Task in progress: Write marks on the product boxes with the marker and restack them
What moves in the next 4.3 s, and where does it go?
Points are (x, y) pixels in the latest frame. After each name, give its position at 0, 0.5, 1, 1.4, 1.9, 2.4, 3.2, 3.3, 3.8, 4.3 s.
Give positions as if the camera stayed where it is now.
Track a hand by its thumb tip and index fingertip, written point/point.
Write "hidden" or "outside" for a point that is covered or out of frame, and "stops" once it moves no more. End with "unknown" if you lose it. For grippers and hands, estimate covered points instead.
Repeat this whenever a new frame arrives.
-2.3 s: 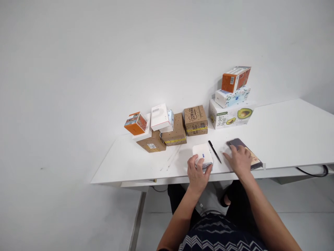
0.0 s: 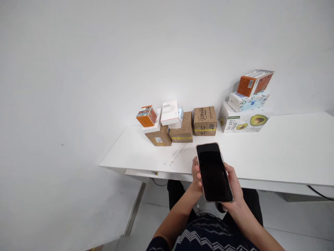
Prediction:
smartphone in picture case: (214, 172) (216, 173) (241, 164) (253, 160) (255, 163) stops
white and blue tissue pack: hidden hidden (205, 157) (208, 156) (198, 156) (200, 120) (202, 108) stops
orange and white carton: (255, 83) (255, 83) (255, 83) (255, 83) (255, 83) (255, 83) (257, 79) (257, 79) (216, 134) (203, 161)

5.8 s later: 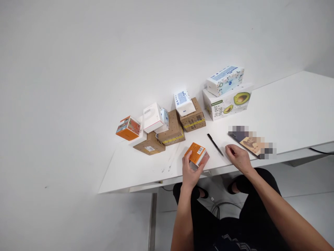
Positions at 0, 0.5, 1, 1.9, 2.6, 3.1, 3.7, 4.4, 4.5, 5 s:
left hand: (202, 164)/(191, 151) (194, 157)/(188, 151) (194, 157)/(188, 149) (190, 156)/(190, 150) (198, 164)/(193, 152) (204, 168)/(194, 152) (203, 168)/(194, 152) (193, 162)/(193, 154) (192, 161)/(191, 152) (195, 160)/(183, 150)
right hand: (227, 148)/(226, 149) (227, 148)/(226, 149) (227, 148)/(226, 149) (211, 163)/(207, 154) (211, 163)/(209, 154) (212, 164)/(209, 154) (213, 163)/(210, 155) (207, 170)/(202, 161) stops

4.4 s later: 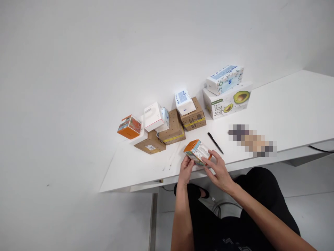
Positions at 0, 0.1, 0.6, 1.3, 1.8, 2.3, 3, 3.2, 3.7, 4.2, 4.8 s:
black marker pen: (216, 143) (216, 143) (216, 143) (215, 142) (232, 142) (229, 143) (220, 143) (217, 143) (221, 143) (214, 143) (217, 140)
left hand: (194, 160)/(193, 152) (193, 159)/(191, 150) (195, 158)/(183, 148) (192, 156)/(184, 147) (194, 155)/(191, 145) (206, 161)/(205, 155) (209, 158)/(210, 153) stops
right hand: (207, 168)/(202, 159) (207, 168)/(201, 159) (207, 167)/(202, 160) (217, 148)/(216, 146) (222, 144)/(223, 146) (220, 142)/(218, 143) (207, 146)/(208, 148) (206, 146)/(208, 148) (211, 144)/(212, 146) (217, 146)/(219, 146) (240, 140)/(248, 131)

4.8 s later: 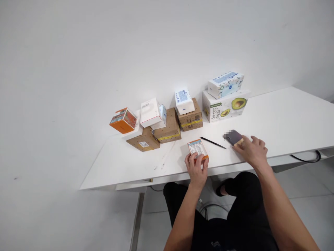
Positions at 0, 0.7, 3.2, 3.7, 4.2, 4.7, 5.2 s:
smartphone in picture case: (242, 144) (244, 149) (218, 162) (248, 145) stops
orange and white carton: (198, 151) (198, 151) (196, 150) (198, 152) (195, 152) (181, 131) (180, 90)
left hand: (205, 160)/(203, 155) (205, 161)/(203, 156) (204, 162)/(202, 156) (208, 161)/(203, 156) (204, 158)/(198, 153) (172, 136)/(173, 134) (175, 91)/(173, 94)
right hand: (234, 144)/(242, 137) (241, 147)/(244, 141) (223, 154)/(209, 153) (240, 147)/(245, 139) (234, 143)/(234, 140) (233, 143)/(231, 145) (231, 144)/(229, 147)

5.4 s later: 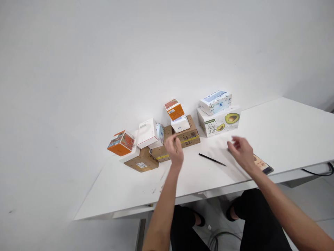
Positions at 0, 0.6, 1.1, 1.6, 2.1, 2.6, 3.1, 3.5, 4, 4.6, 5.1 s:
black marker pen: (212, 160) (212, 160) (212, 160) (212, 160) (210, 161) (222, 160) (214, 167) (210, 171) (214, 173) (217, 162) (198, 160)
white and blue tissue pack: (216, 102) (213, 102) (207, 147) (190, 172) (190, 174) (188, 174) (191, 176) (189, 177) (187, 177) stops
left hand: (177, 139)/(176, 136) (194, 169)/(198, 169) (186, 167)/(188, 166) (177, 179)/(178, 174) (193, 189)/(182, 180) (183, 180)/(179, 175) (180, 180)/(180, 175) (189, 189)/(175, 174) (189, 185)/(184, 175) (193, 183)/(187, 172) (193, 181)/(188, 170)
right hand: (229, 142)/(230, 138) (205, 112)/(215, 99) (211, 151)/(212, 137) (209, 173)/(206, 167) (214, 161)/(211, 163) (219, 157)/(222, 161) (209, 165)/(208, 162) (205, 169)/(205, 166) (206, 167)/(209, 169) (204, 158)/(205, 158) (190, 160)/(191, 164)

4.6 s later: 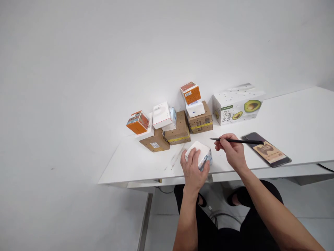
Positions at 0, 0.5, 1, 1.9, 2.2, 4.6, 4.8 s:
smartphone in picture case: (266, 149) (266, 149) (266, 149) (266, 149) (266, 149) (207, 176) (207, 175)
black marker pen: (236, 141) (214, 138) (210, 138) (223, 134) (221, 143) (217, 147) (217, 147)
right hand: (220, 138)/(221, 139) (205, 140)/(206, 144) (203, 140)/(204, 144) (216, 137)/(216, 142) (222, 145)/(226, 144) (212, 161)/(194, 167) (211, 160)/(192, 162)

